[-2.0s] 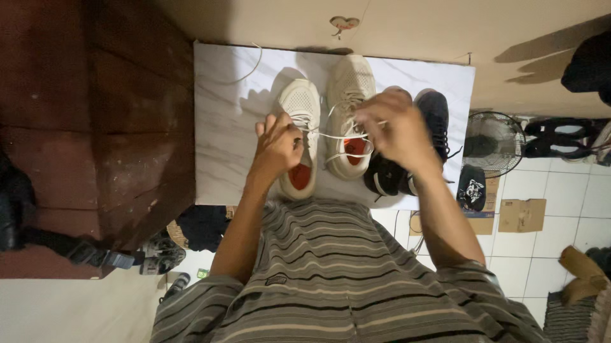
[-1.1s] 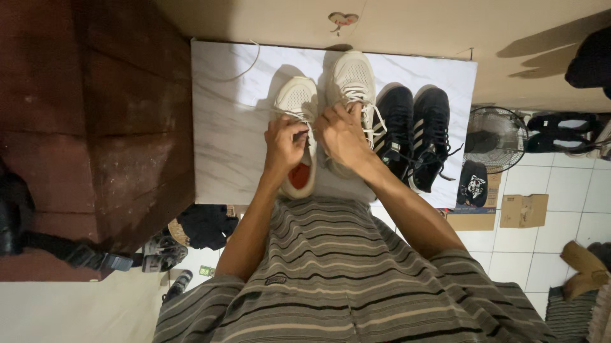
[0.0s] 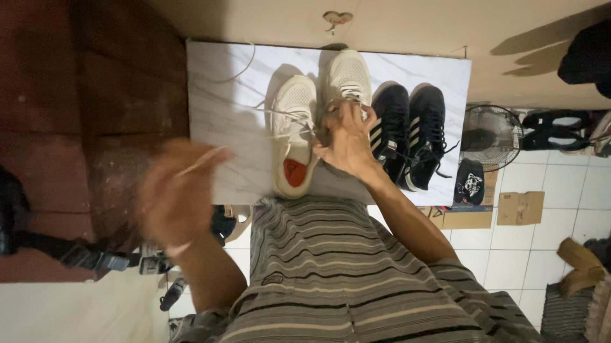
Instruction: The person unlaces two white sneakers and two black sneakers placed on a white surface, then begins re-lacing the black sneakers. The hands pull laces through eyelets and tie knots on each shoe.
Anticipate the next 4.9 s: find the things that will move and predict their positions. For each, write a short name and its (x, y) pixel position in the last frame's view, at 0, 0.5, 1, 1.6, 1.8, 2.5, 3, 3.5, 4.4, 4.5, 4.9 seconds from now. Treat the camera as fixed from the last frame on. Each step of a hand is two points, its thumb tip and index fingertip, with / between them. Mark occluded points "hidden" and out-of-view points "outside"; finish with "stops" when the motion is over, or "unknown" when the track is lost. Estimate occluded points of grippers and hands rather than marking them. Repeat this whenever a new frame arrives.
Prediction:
white shoelace: (291, 122) (286, 141) (291, 125) (276, 140) (278, 140) (275, 114) (278, 118) (279, 118) (294, 127) (297, 127) (303, 129)
left hand: (206, 177)/(210, 166) (218, 179)/(225, 158) (280, 135)/(273, 119) (165, 209)/(178, 216) (120, 244)/(128, 246) (228, 139)/(224, 131) (281, 129)/(279, 124) (278, 131)/(276, 127) (278, 143)/(273, 127) stops
right hand: (321, 149)/(327, 135) (314, 150)/(306, 124) (311, 152)/(306, 149) (310, 147)/(304, 142) (311, 147)/(304, 142) (301, 136)/(296, 120) (298, 144)/(292, 126) (294, 142)/(291, 129) (402, 98)/(380, 113) (506, 76)/(473, 80) outside/(601, 65)

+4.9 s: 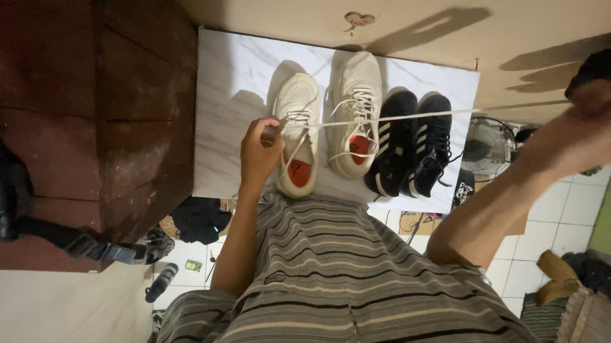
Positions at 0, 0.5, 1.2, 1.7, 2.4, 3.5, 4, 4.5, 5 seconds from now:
white shoelace: (310, 124) (306, 122) (303, 119) (302, 118) (302, 118) (293, 123) (292, 131) (281, 134) (281, 119)
left hand: (279, 139)/(276, 125) (304, 143)/(304, 134) (307, 141)/(305, 133) (307, 140)/(305, 132) (307, 139)/(306, 132) (282, 166)/(261, 138) (269, 184)/(266, 190) (203, 202)/(212, 200) (272, 130)/(266, 124)
right hand: outside/(609, 82) (328, 129)/(324, 127) (334, 131)/(316, 128) (323, 140)/(314, 127) (316, 138)/(319, 122) (315, 153)/(305, 140) (317, 152)/(312, 126) (320, 151)/(305, 133) (312, 149)/(299, 135)

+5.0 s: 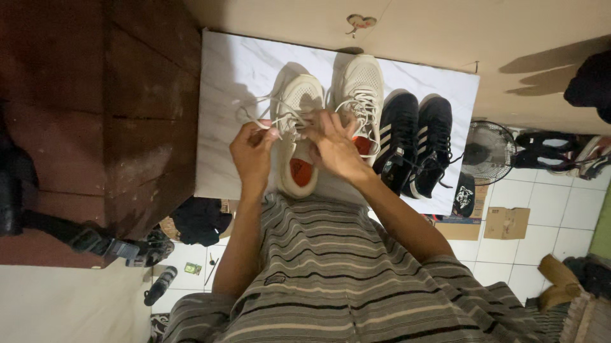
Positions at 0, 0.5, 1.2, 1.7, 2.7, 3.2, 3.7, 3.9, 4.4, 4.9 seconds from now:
white shoelace: (285, 118) (286, 115) (284, 115) (284, 116) (314, 119) (305, 121) (305, 120) (304, 120) (305, 122) (307, 128)
left hand: (277, 128)/(271, 122) (288, 126)/(285, 124) (291, 129)/(288, 128) (295, 134)/(289, 126) (296, 146)/(299, 138) (309, 147)/(308, 139) (309, 146)/(309, 138) (309, 146)/(308, 138) (307, 153)/(307, 141) (214, 209)/(234, 211)
right hand: (316, 148)/(303, 134) (303, 151)/(299, 131) (300, 146)/(292, 131) (300, 143)/(297, 128) (415, 101)/(418, 93) (325, 142)/(323, 134) (324, 140)/(321, 131) (322, 140)/(323, 134) (313, 155)/(330, 124) (319, 159)/(334, 120)

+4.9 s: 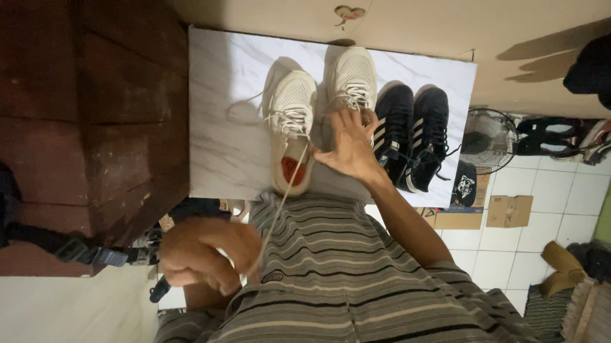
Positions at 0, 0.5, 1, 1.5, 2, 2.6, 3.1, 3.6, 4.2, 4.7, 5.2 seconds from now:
white shoelace: (295, 129) (292, 122) (289, 131) (282, 133) (280, 118) (282, 117) (283, 118) (305, 124) stops
left hand: (203, 216)/(224, 217) (275, 126)/(269, 110) (213, 145)/(225, 160) (156, 183)/(151, 180) (275, 124)/(273, 121) (284, 131)/(283, 129) (284, 150)/(278, 132) (282, 151)/(268, 134) (305, 153)/(304, 145) stops
right hand: (315, 157)/(329, 117) (314, 155)/(304, 142) (319, 168)/(308, 166) (296, 150)/(290, 149) (297, 152)/(288, 135) (299, 149)/(291, 134) (298, 143)/(295, 142) (513, 69)/(484, 87) (331, 140)/(318, 138) (331, 150)/(315, 129) (309, 153)/(309, 139)

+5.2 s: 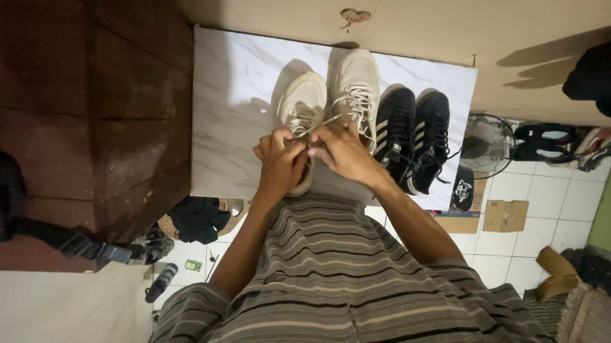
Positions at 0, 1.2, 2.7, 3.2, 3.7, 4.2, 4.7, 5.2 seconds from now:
white shoelace: (305, 124) (302, 130) (285, 120) (285, 122) (292, 126) (303, 138) (301, 109) (301, 109)
left hand: (307, 156)/(308, 148) (291, 164)/(279, 146) (282, 143)/(281, 138) (287, 141)/(285, 141) (290, 161)/(287, 144) (284, 159)/(270, 141) (284, 153)/(274, 134) (279, 150)/(274, 132)
right hand: (311, 155)/(312, 141) (311, 163)/(315, 142) (309, 161)/(298, 145) (301, 159)/(294, 139) (297, 155)/(296, 146) (380, 196)/(375, 198) (310, 162)/(316, 141) (364, 131)/(369, 113)

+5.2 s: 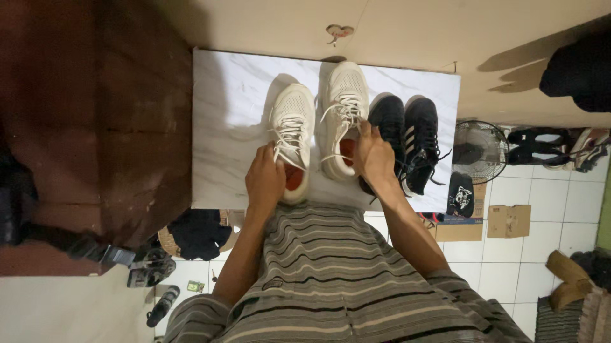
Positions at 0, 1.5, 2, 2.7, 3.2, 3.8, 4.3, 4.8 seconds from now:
white sneaker: (292, 141) (268, 115) stops
white sneaker: (344, 121) (309, 113) stops
black sneaker with white stripes: (388, 138) (389, 140) (369, 130) (331, 117) (326, 122) stops
black sneaker with white stripes: (420, 145) (420, 145) (408, 129) (392, 122) (405, 119) (398, 124) (393, 125) (393, 122)
left hand: (278, 161)/(272, 144) (380, 164)/(360, 134) (358, 156)/(347, 126) (327, 148)/(326, 122) (364, 154)/(365, 139) (372, 145)/(368, 138) (367, 150)/(360, 146) (369, 149)/(362, 145)
right hand: (358, 139)/(362, 122) (429, 163)/(446, 148) (407, 154)/(410, 142) (390, 150)/(402, 135) (389, 171)/(381, 155) (397, 133)/(396, 133) (398, 129)/(398, 126) (398, 134)/(396, 134)

